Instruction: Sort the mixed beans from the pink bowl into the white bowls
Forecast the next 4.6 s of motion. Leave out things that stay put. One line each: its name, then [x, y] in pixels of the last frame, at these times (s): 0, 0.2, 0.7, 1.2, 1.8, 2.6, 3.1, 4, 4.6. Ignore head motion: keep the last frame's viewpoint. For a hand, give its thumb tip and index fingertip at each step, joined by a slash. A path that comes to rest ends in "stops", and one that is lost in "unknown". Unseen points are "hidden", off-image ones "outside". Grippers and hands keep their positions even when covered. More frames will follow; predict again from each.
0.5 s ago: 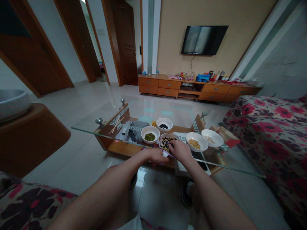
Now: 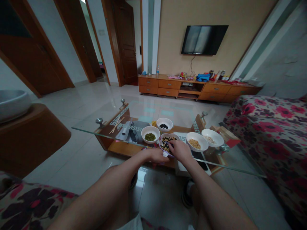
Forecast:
small purple-handled spoon: [168, 143] [169, 142] [174, 136] [178, 137] [175, 145] [173, 143] [169, 139] [203, 142] [180, 146]
left hand: [166, 161]/[165, 164] [167, 161]/[164, 163] [167, 162]/[164, 164] [168, 162]/[166, 164] [174, 156]/[175, 159] stops
right hand: [169, 144]/[169, 145] [170, 143]/[170, 143] [173, 133]/[172, 133] [177, 137]/[177, 138] [175, 145]/[175, 146] [172, 143]/[172, 144] [170, 139]/[168, 138] [204, 142]/[205, 142] [180, 146]/[180, 147]

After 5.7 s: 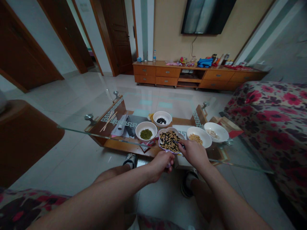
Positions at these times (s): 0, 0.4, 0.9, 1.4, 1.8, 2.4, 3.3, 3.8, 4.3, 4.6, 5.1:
small purple-handled spoon: [178, 144] [178, 144] [178, 144] [179, 143] [162, 137] [177, 140] [175, 143] [174, 142] [191, 134] [197, 135] [178, 142]
right hand: [179, 144]/[179, 145] [179, 144]/[178, 144] [179, 144]/[178, 144] [179, 143]/[178, 143] [163, 137]/[161, 135] [178, 141]/[177, 140] [175, 144]/[175, 143] [175, 144]/[174, 143] [190, 137]/[190, 135] [197, 137]/[197, 136] [178, 144]/[178, 144]

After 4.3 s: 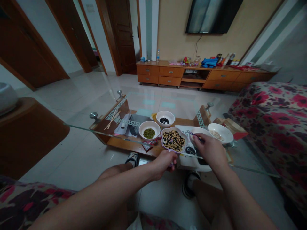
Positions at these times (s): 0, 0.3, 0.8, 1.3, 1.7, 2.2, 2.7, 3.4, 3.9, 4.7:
small purple-handled spoon: [194, 135] [201, 136] [181, 142] [177, 143] [177, 143] [178, 143] [203, 136] [180, 145] stops
right hand: [194, 137]/[194, 136] [200, 137]/[201, 137] [182, 144]/[181, 144] [178, 144]/[177, 145] [178, 144]/[177, 146] [179, 143]/[178, 142] [203, 137]/[204, 137] [181, 145]/[180, 145] stops

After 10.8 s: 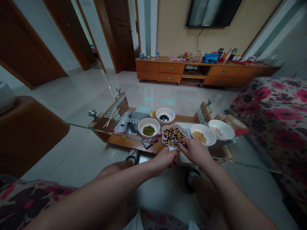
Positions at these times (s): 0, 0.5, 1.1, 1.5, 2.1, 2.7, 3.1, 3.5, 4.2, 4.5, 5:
small purple-handled spoon: [180, 142] [180, 142] [179, 142] [178, 141] [178, 134] [180, 127] [183, 137] [178, 139] stops
right hand: [179, 144]/[179, 145] [180, 143]/[179, 144] [179, 142]/[179, 142] [178, 142]/[178, 142] [179, 134]/[177, 133] [179, 126]/[179, 126] [184, 137]/[184, 137] [180, 139]/[180, 139] stops

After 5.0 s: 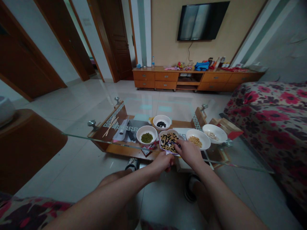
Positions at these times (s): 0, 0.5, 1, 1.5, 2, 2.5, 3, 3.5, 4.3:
small purple-handled spoon: [175, 144] [176, 141] [200, 135] [182, 142] [178, 141] stops
right hand: [176, 144]/[177, 145] [177, 143]/[177, 143] [200, 137]/[202, 137] [182, 142]/[183, 143] [178, 144]/[179, 146] [181, 142]/[182, 143] [181, 143]/[182, 146] stops

